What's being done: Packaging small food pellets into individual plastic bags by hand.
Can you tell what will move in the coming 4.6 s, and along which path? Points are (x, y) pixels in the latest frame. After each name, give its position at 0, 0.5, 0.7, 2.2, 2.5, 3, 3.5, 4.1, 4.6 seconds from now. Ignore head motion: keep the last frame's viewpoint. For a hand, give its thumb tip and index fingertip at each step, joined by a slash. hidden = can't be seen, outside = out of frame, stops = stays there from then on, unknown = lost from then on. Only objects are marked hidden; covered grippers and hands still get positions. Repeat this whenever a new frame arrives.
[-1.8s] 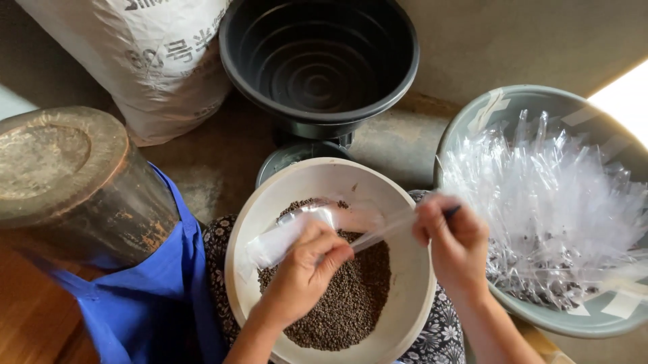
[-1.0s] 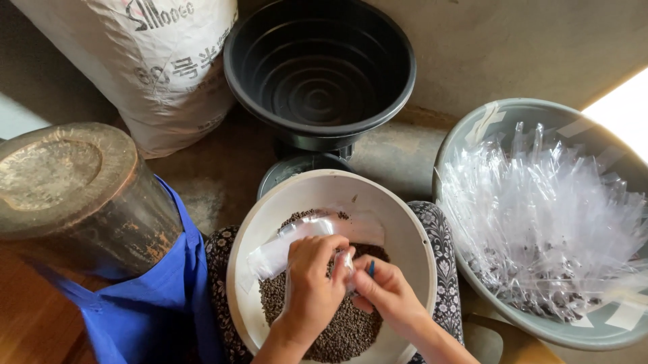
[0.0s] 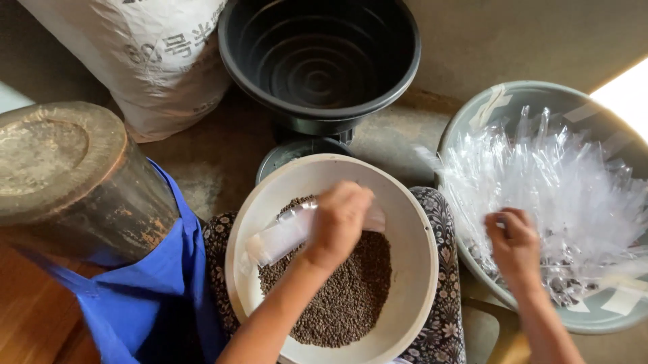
small blue spoon: (387, 248) (394, 242) (321, 262) (402, 278) (382, 226) (388, 250) (389, 281) (472, 241) hidden
narrow clear plastic bag: hidden (360, 221) (346, 253) (351, 242) (365, 252) (359, 253) (320, 212) hidden hidden
narrow clear plastic bag: hidden hidden hidden hidden hidden hidden hidden (367, 215) (321, 269)
left hand: (366, 193)/(372, 199) (366, 226)/(370, 220) (368, 272)/(348, 264) (329, 217)/(331, 214) (355, 255)/(367, 253) (355, 261)/(351, 259) (275, 158)/(278, 163) (370, 220)/(374, 215) (329, 288)/(273, 266)
right hand: (488, 223)/(484, 219) (404, 228)/(396, 207) (347, 246)/(340, 245) (386, 275)/(380, 279) (369, 231)/(365, 231) (373, 245)/(367, 252) (365, 271)/(365, 279) (495, 220)/(471, 228) (341, 279)/(336, 281)

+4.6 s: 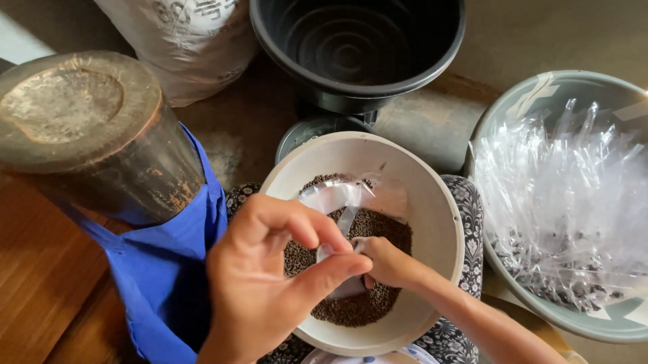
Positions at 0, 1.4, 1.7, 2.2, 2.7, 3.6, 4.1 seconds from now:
small blue spoon: hidden (386, 295) (401, 222) (416, 242) (463, 245) (421, 244) (390, 244)
narrow clear plastic bag: (342, 255) (359, 250) (378, 236) (375, 245) (401, 186) hidden hidden
narrow clear plastic bag: hidden hidden hidden hidden hidden (364, 250) (371, 276)
left hand: (361, 271)/(307, 244) (360, 224)/(366, 204) (383, 238)/(385, 237) (384, 259)/(384, 245) (367, 150)/(363, 129) (369, 280)/(341, 260) (385, 289)/(366, 260)
right hand: (357, 267)/(351, 269) (379, 295)/(371, 291) (383, 222)/(389, 222) (388, 245)/(381, 242) (446, 241)/(440, 232) (351, 261)/(354, 268) (391, 230)/(381, 243)

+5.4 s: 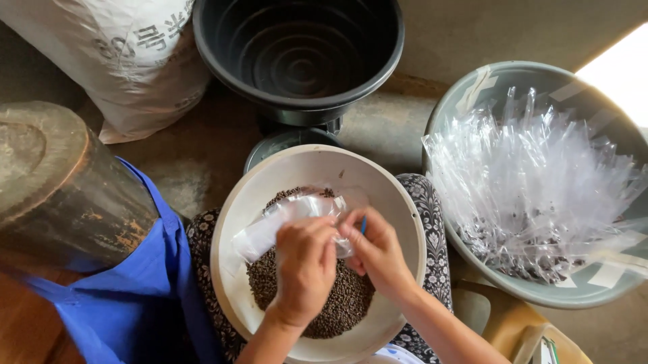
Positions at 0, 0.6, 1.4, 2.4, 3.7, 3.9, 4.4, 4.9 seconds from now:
small blue spoon: (362, 226) (375, 245) (458, 235) (405, 223) (365, 226) (383, 226) (371, 266) (513, 209)
narrow clear plastic bag: hidden hidden (355, 210) (366, 272) (344, 241) (358, 240) (328, 231) hidden
left hand: (337, 232)/(337, 226) (340, 223)/(343, 231) (364, 220)/(364, 223) (381, 285)/(362, 252) (338, 232)/(341, 227) (352, 261)/(348, 248) (288, 194)/(298, 200) (356, 222)/(357, 223)
right hand: (345, 230)/(344, 229) (353, 241)/(347, 246) (470, 214)/(453, 221) (417, 213)/(399, 224) (346, 231)/(346, 231) (363, 234)/(358, 225) (350, 260)/(350, 266) (502, 210)/(509, 200)

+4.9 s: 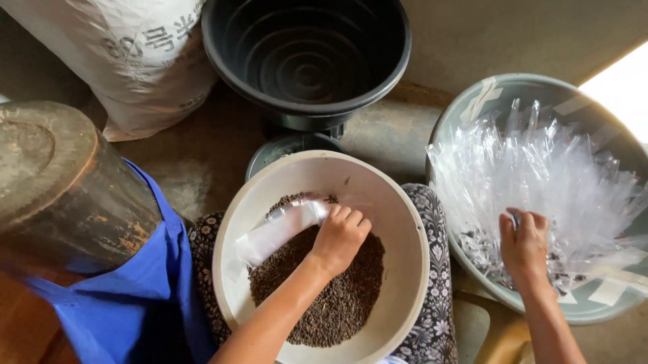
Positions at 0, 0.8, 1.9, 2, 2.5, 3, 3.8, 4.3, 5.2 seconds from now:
small blue spoon: (514, 219) (351, 243) (433, 223) (392, 279) (379, 242) (377, 243) (428, 261) (407, 255) (368, 243)
narrow clear plastic bag: hidden (306, 282) (378, 235) (339, 249) (360, 242) (355, 252) (366, 202) hidden hidden
left hand: (357, 227)/(359, 229) (335, 292)/(302, 283) (351, 252)/(353, 254) (320, 228)/(325, 226) (350, 268)/(360, 276) (351, 254)/(355, 241) (314, 146)/(318, 151) (364, 218)/(366, 222) (347, 303)/(330, 298)
right hand: (503, 219)/(510, 210) (346, 246)/(348, 262) (408, 230)/(403, 228) (365, 281)/(354, 276) (363, 243)/(352, 228) (363, 246)/(358, 259) (408, 257)/(407, 257) (525, 215)/(512, 214) (367, 225)/(359, 242)

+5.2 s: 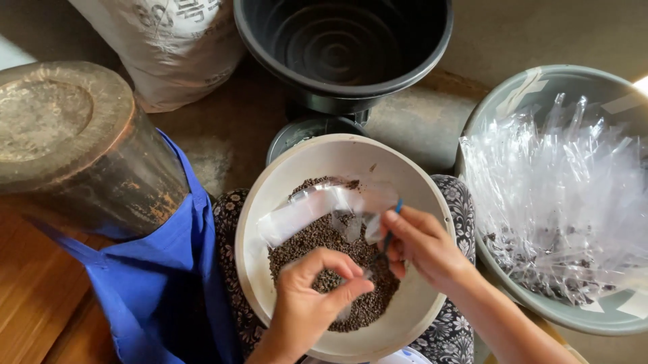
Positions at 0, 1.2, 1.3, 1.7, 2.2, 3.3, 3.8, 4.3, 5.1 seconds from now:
small blue spoon: (390, 233) (410, 266) (412, 257) (419, 233) (420, 258) hidden (391, 234) (396, 232) (403, 229)
narrow clear plastic bag: (360, 276) (365, 242) (388, 226) (380, 230) (373, 212) hidden hidden hidden hidden
narrow clear plastic bag: hidden hidden hidden hidden hidden (362, 236) (363, 284) (351, 235) (383, 234)
left hand: (370, 290)/(354, 284) (362, 231)/(369, 211) (370, 237)/(387, 230) (386, 237)/(385, 221) (356, 175)/(360, 177) (381, 250)/(376, 236) (372, 296)/(356, 288) (380, 247)/(346, 226) (367, 253)/(381, 246)
right hand: (391, 215)/(381, 231) (395, 264)/(397, 227) (405, 206)/(387, 202) (384, 239)/(385, 232) (389, 244)/(385, 247) (353, 248)/(340, 240) (392, 213)/(385, 235) (342, 296)/(329, 286) (388, 231)/(383, 203)

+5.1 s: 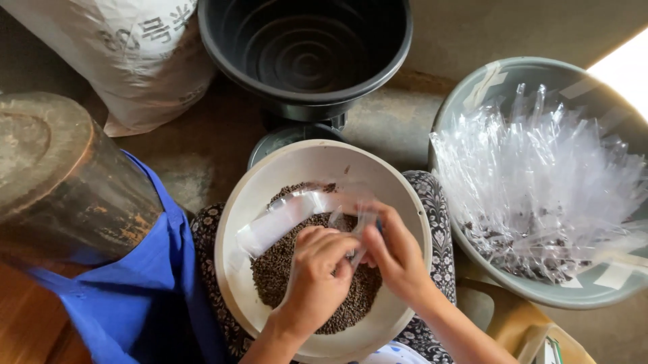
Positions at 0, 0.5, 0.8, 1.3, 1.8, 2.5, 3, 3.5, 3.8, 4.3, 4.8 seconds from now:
small blue spoon: (381, 229) (387, 242) (385, 241) hidden hidden hidden (499, 160) (437, 226) (416, 225) (380, 221) (361, 219)
narrow clear plastic bag: (361, 235) (359, 244) (355, 253) hidden hidden hidden hidden hidden hidden hidden hidden
narrow clear plastic bag: hidden hidden hidden hidden hidden hidden hidden (331, 226) (353, 223) (374, 238) (324, 292)
left hand: (347, 255)/(359, 246) (353, 263)/(346, 248) (354, 241)/(353, 249) (223, 196)/(208, 187) (153, 268)/(151, 268) (192, 242)/(191, 243) (354, 221)/(361, 224) (344, 198)/(348, 200) (357, 222)/(364, 211) (354, 240)/(366, 225) (341, 261)/(314, 251)
right hand: (366, 231)/(360, 204) (370, 241)/(363, 241) (356, 241)/(352, 231) (454, 239)/(460, 236) (418, 197)/(439, 176) (433, 182)/(461, 172) (478, 161)/(484, 158) (456, 198)/(417, 210) (344, 243)/(338, 247) (360, 246)/(349, 232) (360, 210)/(361, 223)

